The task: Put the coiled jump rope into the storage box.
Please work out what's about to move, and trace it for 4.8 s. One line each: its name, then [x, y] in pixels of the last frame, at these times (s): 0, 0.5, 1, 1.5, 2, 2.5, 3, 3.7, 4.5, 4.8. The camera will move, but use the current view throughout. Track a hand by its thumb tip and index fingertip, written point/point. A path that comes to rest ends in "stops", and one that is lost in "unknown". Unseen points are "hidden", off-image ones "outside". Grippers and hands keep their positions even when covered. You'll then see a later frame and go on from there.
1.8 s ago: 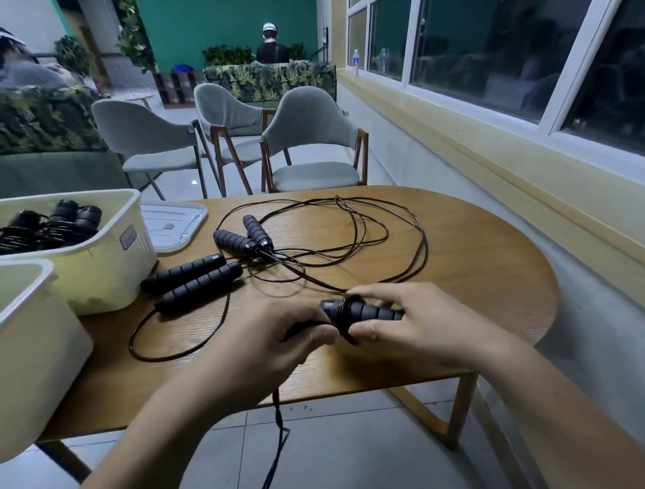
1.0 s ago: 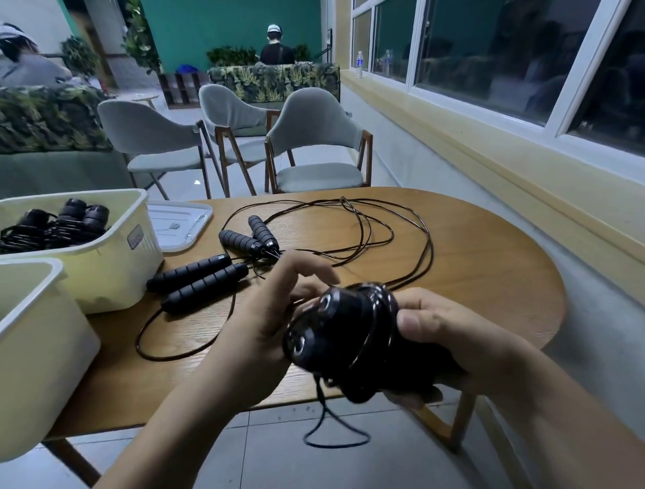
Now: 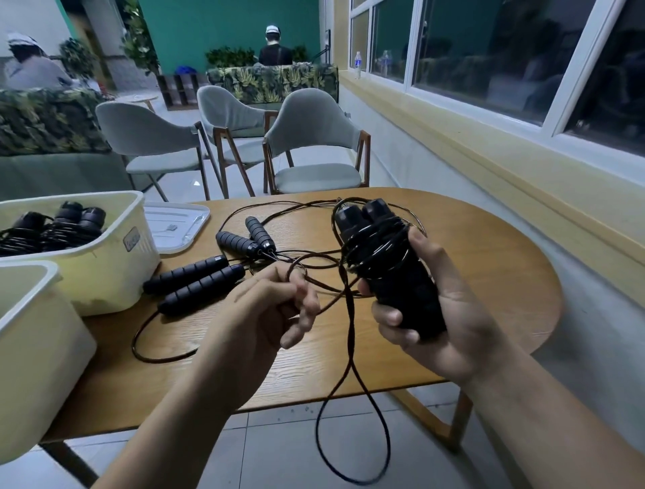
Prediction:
black jump rope with foam handles: [388, 267] [373, 281] [382, 269] [382, 268] [364, 284] [310, 368] [316, 357] [339, 314] [340, 283] [351, 274]
left hand: [300, 296]/[303, 293] [326, 294]/[332, 295] [313, 289]/[322, 310] [326, 303]/[330, 325] [341, 331]/[333, 335] [310, 314]/[299, 313] [302, 299]/[298, 308] [316, 328]/[321, 328] [335, 317]/[346, 321] [324, 304]/[328, 306]
right hand: [408, 232]/[356, 245] [388, 249]/[335, 271] [405, 236]/[352, 249] [401, 239]/[363, 252] [364, 279]/[363, 255] [322, 324]/[314, 363] [334, 380]/[310, 324] [350, 335]/[341, 288] [339, 303]/[354, 257] [348, 288]/[358, 258]

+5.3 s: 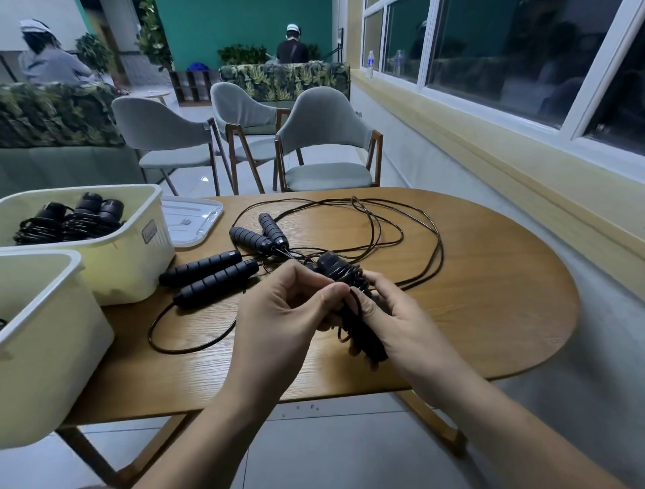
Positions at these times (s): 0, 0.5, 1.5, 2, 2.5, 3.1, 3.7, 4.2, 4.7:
black jump rope with foam handles: [353, 305] [326, 304] outside outside outside outside outside hidden hidden
left hand: [340, 290]/[331, 292] [335, 273]/[296, 234] outside outside outside outside [140, 229]/[135, 226] [243, 230]/[268, 220] [260, 239]/[283, 231]
right hand: [354, 287]/[343, 271] [351, 280]/[318, 273] outside outside outside outside [150, 275]/[150, 264] [292, 281]/[288, 277] [321, 286]/[314, 279]

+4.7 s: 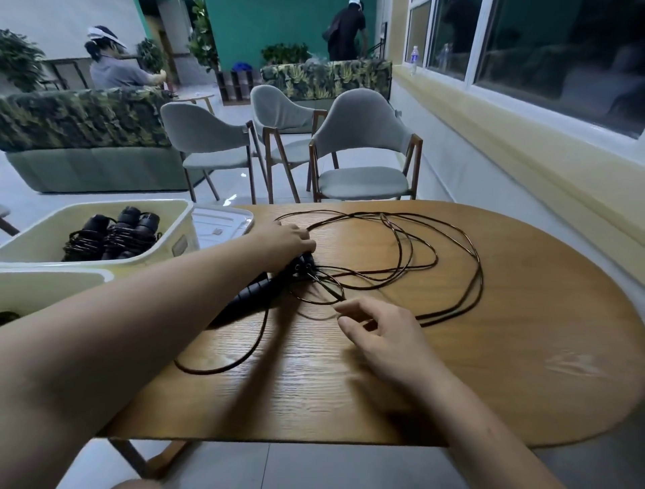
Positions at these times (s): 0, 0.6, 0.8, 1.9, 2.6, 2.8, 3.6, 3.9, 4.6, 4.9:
black jump rope with foam handles: [300, 260] [293, 232] [303, 274] [377, 373] [418, 308] [421, 311] [447, 287] [411, 363] [430, 305] [468, 278]
left hand: [285, 256]/[310, 247] [296, 256]/[294, 228] [335, 285]/[310, 269] [322, 276]/[346, 316] [384, 303]/[405, 322] [402, 317]/[407, 332] [402, 326]/[377, 352] [384, 317]/[368, 328] [383, 298]/[387, 340] [394, 314]/[387, 341]
right hand: [343, 319]/[336, 310] [345, 316]/[337, 311] [348, 301]/[336, 315] [373, 356]/[366, 381] [427, 300]/[386, 318] [427, 307]/[391, 312] [434, 303]/[435, 256] [407, 385]/[378, 350] [439, 303]/[416, 273] [468, 273]/[470, 238]

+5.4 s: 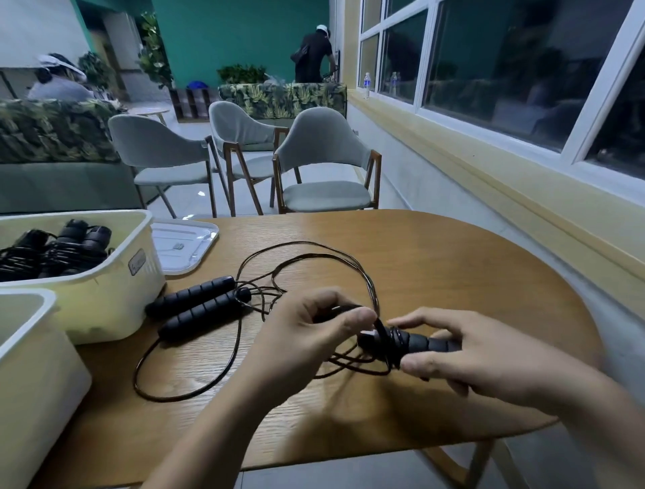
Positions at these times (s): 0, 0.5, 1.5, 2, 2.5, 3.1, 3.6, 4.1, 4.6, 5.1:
black jump rope with foam handles: [405, 347] [421, 378] [473, 260] [422, 347] [441, 389] [391, 319] [431, 275] [426, 273] [412, 307] [383, 367]
left hand: [369, 315]/[366, 327] [370, 312]/[353, 332] [379, 322]/[364, 343] [382, 332]/[371, 352] [395, 329]/[375, 341] [356, 307]/[347, 341] [386, 332]/[378, 347] [390, 333]/[377, 360] [363, 323]/[355, 342] [346, 291]/[351, 305]
right hand: [404, 357]/[389, 323] [430, 378]/[392, 356] [478, 247]/[465, 241] [411, 363]/[405, 327] [448, 387]/[402, 380] [409, 325]/[366, 295] [425, 286]/[413, 274] [407, 293]/[437, 235] [395, 329]/[406, 268] [384, 406]/[359, 339]

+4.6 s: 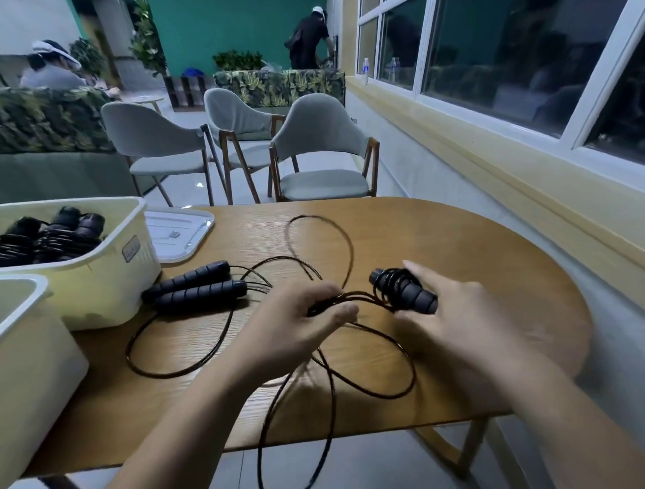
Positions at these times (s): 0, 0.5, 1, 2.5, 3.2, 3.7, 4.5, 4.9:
black jump rope with foam handles: [405, 290] [375, 348] [397, 299] [398, 311] [385, 328] [417, 330] [394, 269] [397, 259]
left hand: [356, 306]/[348, 325] [339, 274]/[344, 288] [357, 291]/[369, 325] [377, 322]/[370, 330] [381, 328]/[345, 307] [351, 278]/[335, 301] [375, 308]/[373, 322] [385, 321]/[374, 328]
right hand: [388, 313]/[400, 254] [375, 386]/[352, 322] [411, 319]/[370, 286] [394, 330]/[386, 294] [384, 347]/[373, 312] [439, 331]/[376, 312] [403, 259]/[390, 262] [391, 270]/[414, 241]

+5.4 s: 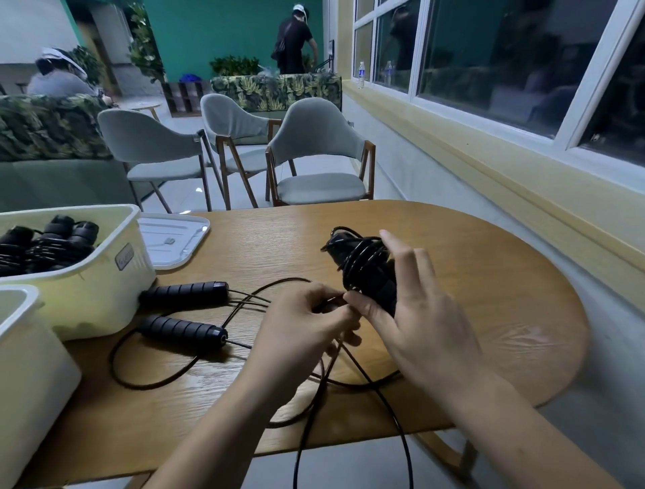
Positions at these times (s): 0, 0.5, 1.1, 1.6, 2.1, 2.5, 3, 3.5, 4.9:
black jump rope with foam handles: [367, 268] [335, 279] [266, 273] [72, 286] outside outside outside outside outside
black jump rope with foam handles: [184, 314] [184, 314] [184, 314] [184, 314] [184, 314] [184, 314] [184, 314] [184, 314] [210, 315]
left hand: [353, 309]/[355, 309] [333, 304]/[336, 292] [258, 265]/[281, 265] [53, 218]/[96, 244] outside outside outside outside [181, 337]/[196, 302]
right hand: [354, 295]/[383, 234] [341, 302]/[354, 247] [286, 299]/[291, 247] [111, 343]/[72, 250] outside outside outside outside [241, 333]/[235, 319]

